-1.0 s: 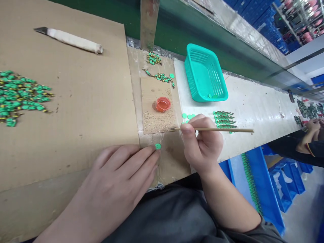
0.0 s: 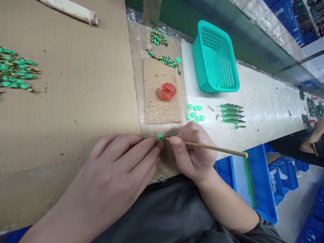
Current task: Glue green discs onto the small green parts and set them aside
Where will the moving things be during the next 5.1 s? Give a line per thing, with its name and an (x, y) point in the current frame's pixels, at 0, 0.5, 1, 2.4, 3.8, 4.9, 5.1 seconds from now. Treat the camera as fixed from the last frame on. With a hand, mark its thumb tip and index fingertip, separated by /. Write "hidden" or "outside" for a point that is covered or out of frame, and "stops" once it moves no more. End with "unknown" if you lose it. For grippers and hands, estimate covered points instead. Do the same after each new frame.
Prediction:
wooden glue stick with metal tip: (205, 146) (254, 105) (198, 57) (206, 144) (226, 146) (181, 153) (187, 161)
green disc: (160, 137) (160, 137) (159, 137) (161, 136) (160, 138) (156, 142) (163, 146)
left hand: (150, 158)/(161, 149) (151, 158)/(161, 146) (150, 159)/(161, 149) (155, 161)/(165, 145) (157, 157)/(167, 146) (153, 157)/(164, 153) (151, 160)/(160, 155)
right hand: (174, 139)/(177, 153) (203, 104)/(200, 122) (174, 60)/(185, 88) (178, 139)/(181, 153) (207, 139)/(194, 140) (175, 145)/(163, 150) (175, 153)/(165, 158)

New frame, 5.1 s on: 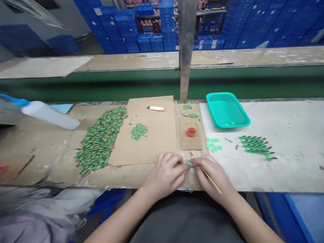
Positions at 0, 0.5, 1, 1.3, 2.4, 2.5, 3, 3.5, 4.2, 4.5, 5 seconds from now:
wooden glue stick with metal tip: (206, 173) (212, 176) (214, 177) (213, 176) (231, 169) (228, 167) (226, 161) (225, 156) (226, 158) stops
small green and gold part: hidden hidden hidden (146, 147) (188, 164) (189, 163) (192, 161) (189, 160) (194, 160) stops
left hand: (183, 169)/(188, 168) (111, 144)/(107, 147) unknown
right hand: (197, 166)/(190, 167) (200, 169)/(196, 169) (201, 169)/(197, 170) (197, 165)/(191, 166) (226, 168)/(215, 148) (226, 166)/(218, 144) (223, 162)/(220, 157) (220, 159)/(223, 162) (218, 163)/(216, 167) (218, 163)/(218, 167) (216, 164)/(217, 170)

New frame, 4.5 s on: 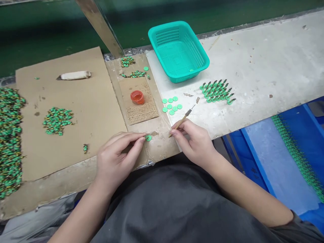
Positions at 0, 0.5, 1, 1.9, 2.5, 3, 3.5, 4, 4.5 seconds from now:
wooden glue stick with metal tip: (182, 121) (180, 123) (163, 127) (155, 156) (166, 120) (156, 118) (149, 119) (194, 124) (191, 129)
green disc: (149, 138) (149, 137) (150, 140) (150, 138) (150, 137) (149, 138) (150, 140) (150, 141) (146, 161)
small green and gold part: (147, 137) (148, 138) (148, 140) (148, 139) (148, 138) (148, 139) (148, 139) (146, 140) (133, 159)
left hand: (142, 138)/(147, 138) (142, 140)/(147, 140) (144, 140)/(147, 141) (143, 141)/(148, 143) (147, 140)/(146, 141) (148, 139)/(146, 142) (147, 140)/(146, 142) (144, 138)/(146, 140) (134, 153)/(137, 156)
right hand: (172, 131)/(173, 135) (170, 133)/(173, 139) (147, 137)/(150, 143) (146, 144)/(145, 152) (151, 135)/(151, 140) (143, 137)/(150, 141) (144, 135)/(150, 141) (171, 134)/(171, 141) (170, 135)/(169, 142)

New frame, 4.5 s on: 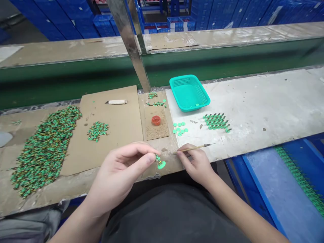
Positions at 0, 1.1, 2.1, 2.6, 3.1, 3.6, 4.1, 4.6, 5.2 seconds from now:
wooden glue stick with metal tip: (195, 148) (194, 146) (179, 143) (171, 159) (185, 144) (177, 144) (172, 146) (246, 159) (277, 173)
green disc: (161, 165) (166, 152) (166, 154) (166, 154) (166, 153) (165, 155) (164, 154) hidden hidden
small green and gold part: (158, 159) (165, 151) (165, 153) (165, 153) (165, 153) (164, 154) (163, 152) hidden hidden
left hand: (161, 154)/(158, 159) (164, 154)/(164, 155) (164, 154)/(166, 153) (162, 155)/(164, 154) stops
right hand: (178, 151)/(176, 157) (177, 151)/(176, 156) (166, 153)/(166, 157) (164, 156)/(165, 162) (169, 152)/(169, 156) (165, 153)/(164, 156) (165, 151)/(166, 154) (228, 155)/(222, 158) (259, 165)/(252, 168)

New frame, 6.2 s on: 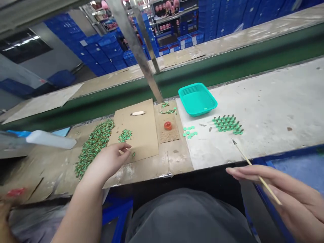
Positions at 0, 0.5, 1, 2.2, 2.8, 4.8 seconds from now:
wooden glue stick with metal tip: (255, 171) (219, 150) hidden (162, 157) (154, 156) hidden
small green and gold part: (134, 155) (133, 156) (125, 159) (100, 163) (102, 164) (139, 163)
left hand: (132, 150)/(130, 151) (131, 158)/(132, 159) (122, 163)/(123, 160) (98, 162)/(106, 168) (101, 164)/(104, 168) (136, 166)/(136, 168)
right hand: (256, 181)/(238, 175) (211, 157)/(212, 157) unknown

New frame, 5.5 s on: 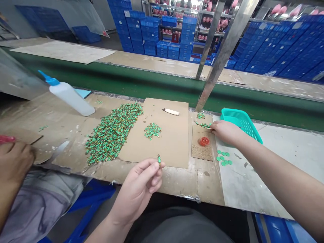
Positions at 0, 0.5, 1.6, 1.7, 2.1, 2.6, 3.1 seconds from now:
wooden glue stick with metal tip: (215, 129) (220, 159) (231, 132) (221, 121) (208, 131) (182, 151) (178, 217)
small green and gold part: (159, 160) (175, 162) (172, 159) (163, 156) (148, 158) (150, 164) (154, 220)
small green and gold part: (211, 129) (205, 158) (213, 136) (212, 127) (212, 127) (209, 139) hidden
left hand: (162, 165)/(161, 172) (179, 166)/(172, 179) (179, 164)/(171, 171) (171, 163)/(166, 169) (151, 167)/(150, 173) (153, 170)/(154, 177) (161, 227)/(159, 211)
right hand: (214, 129)/(213, 135) (201, 153)/(200, 152) (211, 132)/(209, 133) (214, 127)/(211, 129) (215, 131)/(212, 133) (164, 154)/(171, 165) (136, 233)/(151, 211)

